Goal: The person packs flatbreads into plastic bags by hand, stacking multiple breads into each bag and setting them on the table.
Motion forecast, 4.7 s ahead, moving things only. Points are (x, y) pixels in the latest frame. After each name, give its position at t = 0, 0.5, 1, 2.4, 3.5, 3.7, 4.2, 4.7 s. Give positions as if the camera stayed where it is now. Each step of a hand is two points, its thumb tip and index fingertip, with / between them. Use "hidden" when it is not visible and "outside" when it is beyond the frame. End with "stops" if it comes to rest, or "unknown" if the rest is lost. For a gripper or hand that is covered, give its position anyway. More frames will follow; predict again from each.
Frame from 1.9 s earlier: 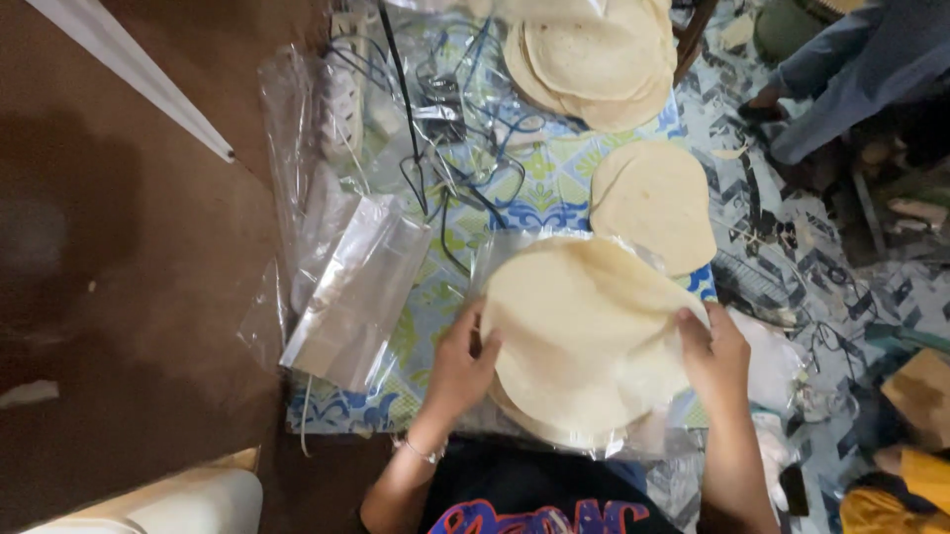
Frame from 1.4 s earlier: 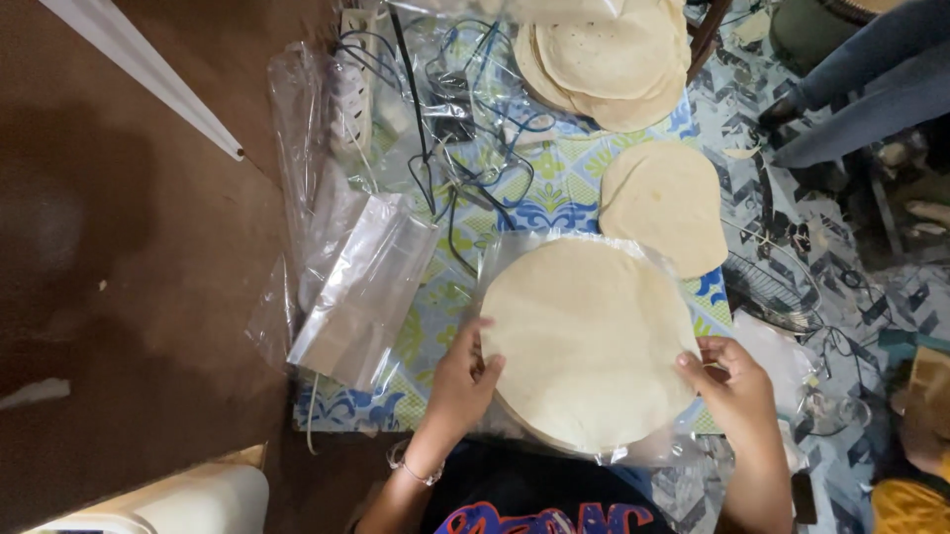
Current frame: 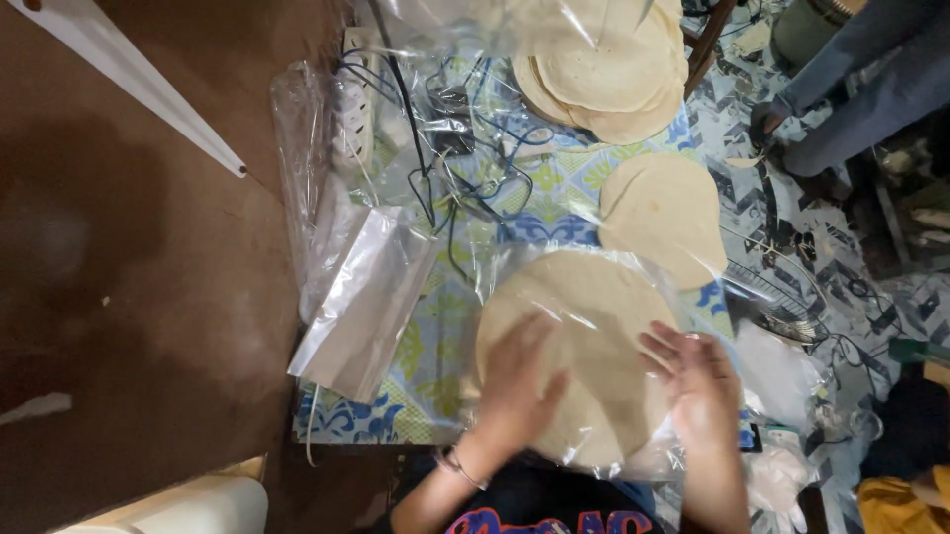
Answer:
clear plastic sheet: (586, 349) (753, 399) (596, 370) (585, 360) (589, 359) (578, 367) (580, 354) (580, 354)
pale round flatbread: (668, 220) (668, 220) (668, 220) (668, 220) (668, 220) (668, 220) (668, 220) (674, 195)
left hand: (567, 376)/(554, 325) (408, 313)/(404, 307) (516, 374)/(495, 320) (489, 406)/(467, 367) (540, 298)/(532, 265) (572, 340)/(561, 295) (438, 358)/(436, 344) (453, 361)/(456, 347)
right hand: (687, 343)/(673, 342) (824, 388)/(808, 412) (707, 322)/(686, 339) (695, 411)/(729, 378) (658, 295)/(671, 270) (588, 332)/(606, 297) (689, 299)/(694, 289) (604, 225)/(618, 206)

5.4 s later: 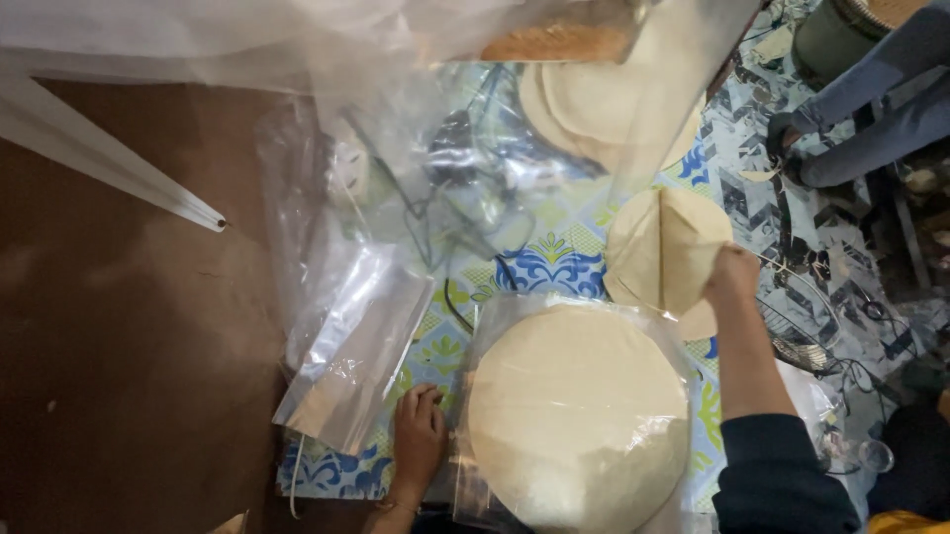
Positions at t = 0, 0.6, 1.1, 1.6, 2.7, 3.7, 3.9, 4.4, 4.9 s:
brown-spotted flatbread: hidden (859, 216) (626, 402) (580, 400) (578, 502) outside outside (588, 404) (589, 408)
pale round flatbread: (689, 255) (919, 272) (741, 516) (629, 498) (690, 526) (693, 254) (688, 269) stops
left hand: (436, 407)/(437, 394) (451, 381)/(459, 373) (686, 519)/(690, 416) (644, 517)/(629, 436) (503, 423)/(522, 422) outside/(416, 521) outside (521, 326)/(512, 308) (494, 375)/(484, 338)
right hand: (727, 242)/(718, 245) outside (780, 379)/(789, 343) (667, 445)/(670, 419) (764, 447)/(707, 409) (673, 315)/(658, 290) (645, 418)/(658, 340) (670, 380)/(686, 358) (680, 382)/(691, 381)

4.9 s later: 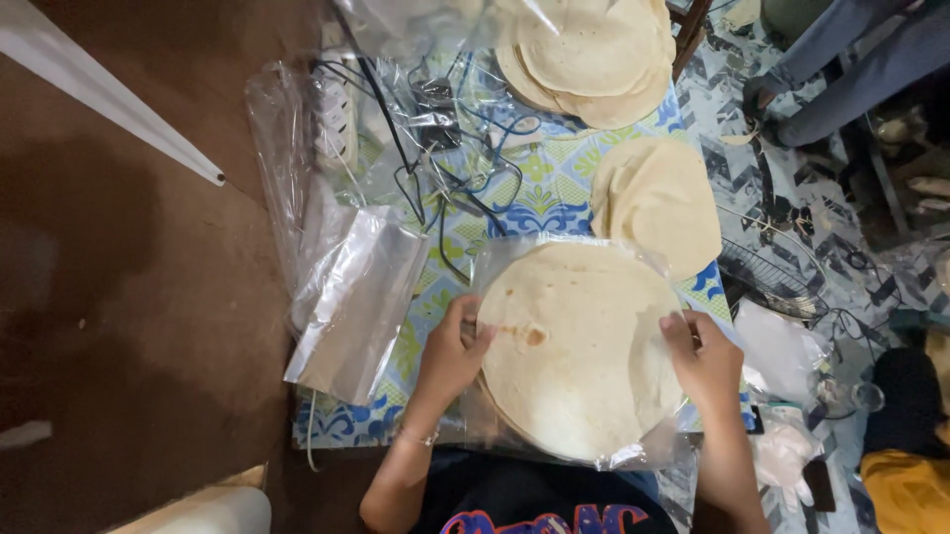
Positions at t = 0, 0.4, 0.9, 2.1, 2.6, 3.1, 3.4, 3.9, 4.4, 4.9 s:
left hand: (490, 327)/(478, 294) (497, 363)/(479, 324) (373, 306)/(369, 307) (560, 351)/(553, 343) (503, 324)/(488, 309) (486, 341)/(498, 326) (478, 355)/(488, 356) (476, 384)/(509, 344) (507, 387)/(507, 384) (490, 294)/(478, 277)
right hand: (667, 320)/(678, 320) (652, 374)/(688, 320) (696, 357)/(730, 329) (686, 336)/(670, 330) (680, 325)/(676, 321) (670, 320)/(679, 320) (678, 392)/(701, 341) (666, 414)/(698, 352) (677, 416)/(697, 367) (678, 326)/(680, 319)

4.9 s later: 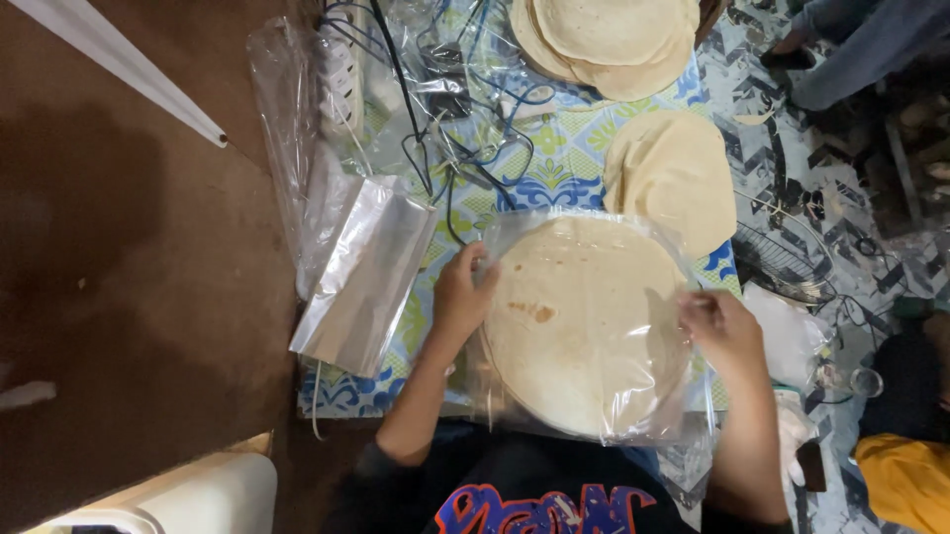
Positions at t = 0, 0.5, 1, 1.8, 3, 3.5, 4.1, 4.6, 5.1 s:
pale round flatbread: (678, 181) (678, 181) (678, 181) (678, 181) (678, 181) (678, 181) (678, 181) (678, 181) (741, 170)
clear plastic sheet: (588, 329) (588, 320) (586, 320) (588, 323) (585, 323) (583, 324) (598, 317) (565, 273) (565, 273)
left hand: (496, 268)/(485, 250) (495, 245)/(482, 216) (495, 246)/(456, 219) (494, 277)/(481, 272) (489, 269)/(442, 239) (491, 350)/(454, 306) (588, 297)/(570, 257) (439, 338)/(426, 321) (429, 326)/(423, 307)
right hand: (685, 307)/(687, 299) (683, 286)/(692, 290) (684, 289)/(697, 297) (699, 362)/(701, 350) (687, 338)/(701, 312) (683, 402)/(698, 352) (618, 276)/(634, 241) (684, 215)/(680, 195) (717, 182)/(717, 180)

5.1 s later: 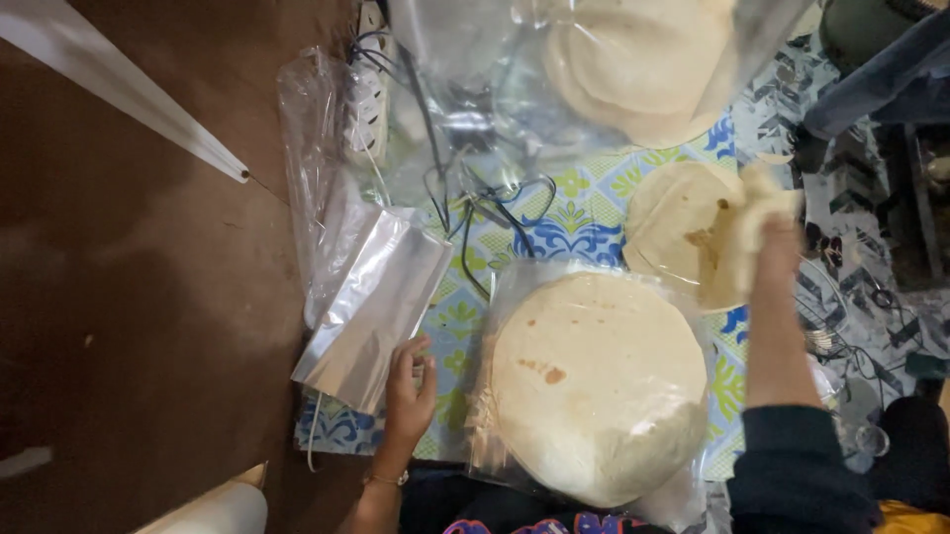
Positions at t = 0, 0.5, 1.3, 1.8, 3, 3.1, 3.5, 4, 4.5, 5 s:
pale round flatbread: (762, 223) (689, 412) (616, 381) (602, 380) stops
clear plastic sheet: hidden hidden hidden hidden hidden (369, 301) (331, 243) (439, 408) (499, 365) (556, 384)
left hand: (433, 361)/(428, 340) (634, 506)/(614, 380) (544, 371)/(555, 325) (523, 384)/(522, 347) (406, 310)/(404, 313) (407, 302)/(394, 308) (260, 231)/(262, 227) (412, 429)/(420, 417) (402, 321)/(405, 312) (576, 425)/(574, 390)
right hand: (735, 230)/(736, 227) (831, 433)/(818, 406) (710, 350)/(720, 339) (663, 376)/(704, 359) (730, 389)/(745, 383) (730, 389)/(744, 383) (707, 389)/(718, 373) (554, 438)/(519, 350) (605, 386)/(597, 376) (582, 388)/(595, 397)

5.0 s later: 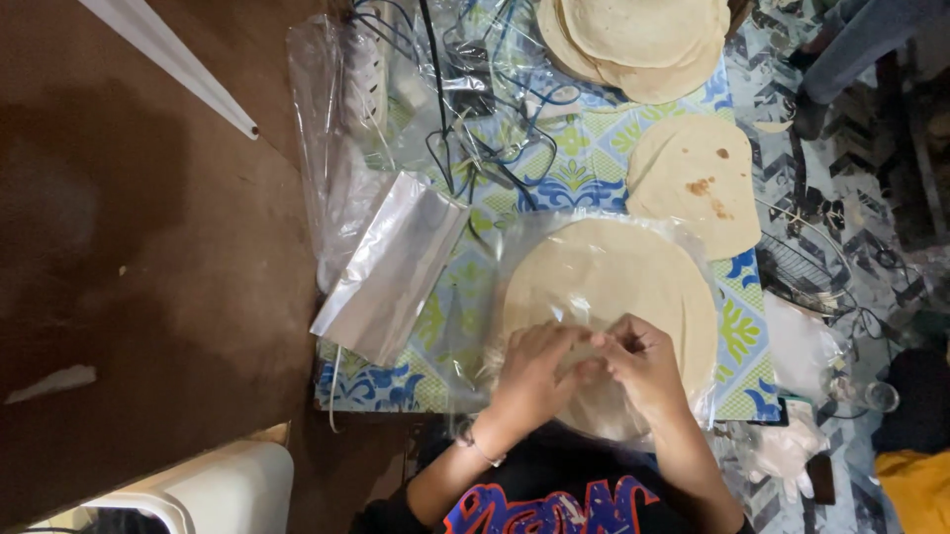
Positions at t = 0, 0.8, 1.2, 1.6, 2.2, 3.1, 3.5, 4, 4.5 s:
clear plastic sheet: (572, 334) (591, 330) (613, 332) (634, 347) (615, 323) (609, 328) (611, 327) (599, 345) (599, 345)
clear plastic sheet: hidden (542, 329) (358, 245) (315, 217) stops
left hand: (593, 369)/(590, 334) (522, 323)/(522, 318) (322, 269)/(312, 244) (465, 281)/(403, 253) (541, 282)/(524, 270) (511, 392)/(492, 350) (630, 314)/(613, 262) (457, 308)/(456, 303) (468, 318)/(466, 315)
right hand: (596, 339)/(609, 348) (641, 346)/(661, 353) (743, 345)/(740, 369) (749, 361)/(737, 376) (728, 332)/(716, 341) (721, 395)/(728, 380) (635, 286)/(648, 252) (694, 228)/(704, 218) (632, 184)/(647, 174)

